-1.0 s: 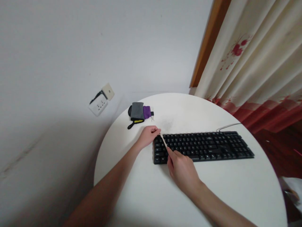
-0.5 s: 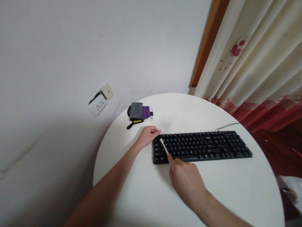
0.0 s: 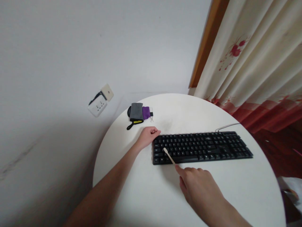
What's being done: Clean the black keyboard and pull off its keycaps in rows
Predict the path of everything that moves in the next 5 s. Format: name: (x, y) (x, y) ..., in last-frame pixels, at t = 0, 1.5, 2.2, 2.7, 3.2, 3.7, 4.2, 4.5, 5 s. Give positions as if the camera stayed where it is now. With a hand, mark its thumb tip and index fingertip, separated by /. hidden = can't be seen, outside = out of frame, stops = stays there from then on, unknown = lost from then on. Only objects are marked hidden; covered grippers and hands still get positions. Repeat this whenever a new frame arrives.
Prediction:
white toothbrush: (171, 160) (169, 142) (170, 150) (178, 162) (185, 155) (171, 141) (172, 148) (175, 150) (181, 160)
right hand: (186, 178)/(176, 169) (173, 154)/(169, 150) (181, 167)/(174, 158) (194, 181)/(184, 174) (196, 175)/(188, 171) (176, 154)/(172, 150) (178, 164)/(174, 155) (185, 168)/(178, 158) (197, 179)/(186, 173)

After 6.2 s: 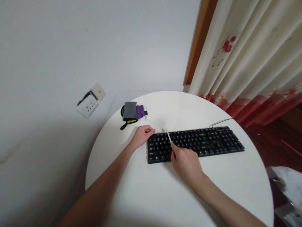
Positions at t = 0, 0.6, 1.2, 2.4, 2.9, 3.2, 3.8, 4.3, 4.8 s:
white toothbrush: (170, 139) (173, 148) (183, 158) (174, 143) (183, 155) (188, 162) (184, 135) (181, 142) (181, 147)
right hand: (175, 152)/(172, 148) (182, 164)/(176, 157) (200, 173)/(189, 170) (180, 159)/(176, 154) (199, 170)/(189, 165) (205, 179)/(194, 177) (189, 147)/(184, 146) (188, 156)/(185, 156) (192, 163)/(186, 158)

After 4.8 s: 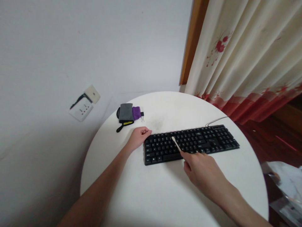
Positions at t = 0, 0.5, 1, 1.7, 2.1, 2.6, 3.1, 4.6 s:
white toothbrush: (178, 147) (191, 161) (181, 135) (182, 147) (194, 160) (187, 134) (184, 142) (188, 133)
right hand: (189, 162)/(182, 158) (208, 177)/(200, 179) (187, 145)/(183, 145) (192, 162)/(187, 160) (209, 176)/(201, 176) (193, 145)/(188, 145) (191, 154)/(189, 158) (194, 142)/(189, 143)

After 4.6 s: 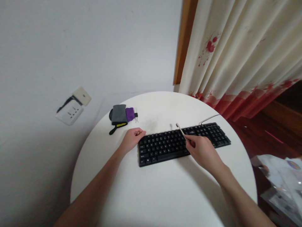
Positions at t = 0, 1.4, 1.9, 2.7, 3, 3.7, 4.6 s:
white toothbrush: (182, 132) (197, 158) (200, 146) (192, 143) (198, 148) (204, 133) (198, 143)
right hand: (187, 141)/(183, 142) (210, 171)/(208, 175) (209, 156)/(202, 153) (203, 151)/(196, 148) (212, 157)/(204, 154) (213, 140)/(208, 139) (210, 150)/(204, 150)

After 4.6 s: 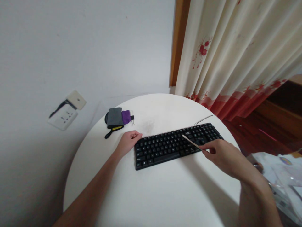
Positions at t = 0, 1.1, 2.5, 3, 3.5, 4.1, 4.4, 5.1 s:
white toothbrush: (194, 144) (196, 131) (198, 152) (201, 134) (194, 138) (210, 162) (199, 133) (205, 156)
right hand: (206, 151)/(200, 151) (202, 138)/(200, 137) (210, 160)/(211, 168) (207, 142)/(205, 140) (201, 145)/(197, 146) (222, 177)/(218, 173) (206, 143)/(202, 141) (214, 169)/(208, 164)

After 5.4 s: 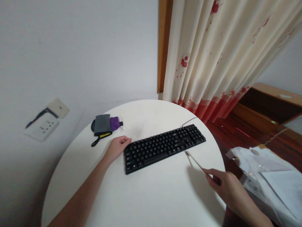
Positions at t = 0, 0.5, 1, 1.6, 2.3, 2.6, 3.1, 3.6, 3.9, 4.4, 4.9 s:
white toothbrush: (197, 163) (184, 133) (191, 144) (206, 151) (187, 135) (194, 145) (203, 155) (188, 134) (189, 138) (202, 158) (191, 132)
right hand: (207, 177)/(203, 174) (189, 140)/(187, 138) (198, 153)/(194, 152) (214, 163)/(211, 158) (193, 142)/(189, 140) (203, 154)/(199, 152) (213, 168)/(208, 164) (192, 140)/(190, 138) (196, 145)/(193, 144) (212, 171)/(207, 168) (197, 139)/(194, 137)

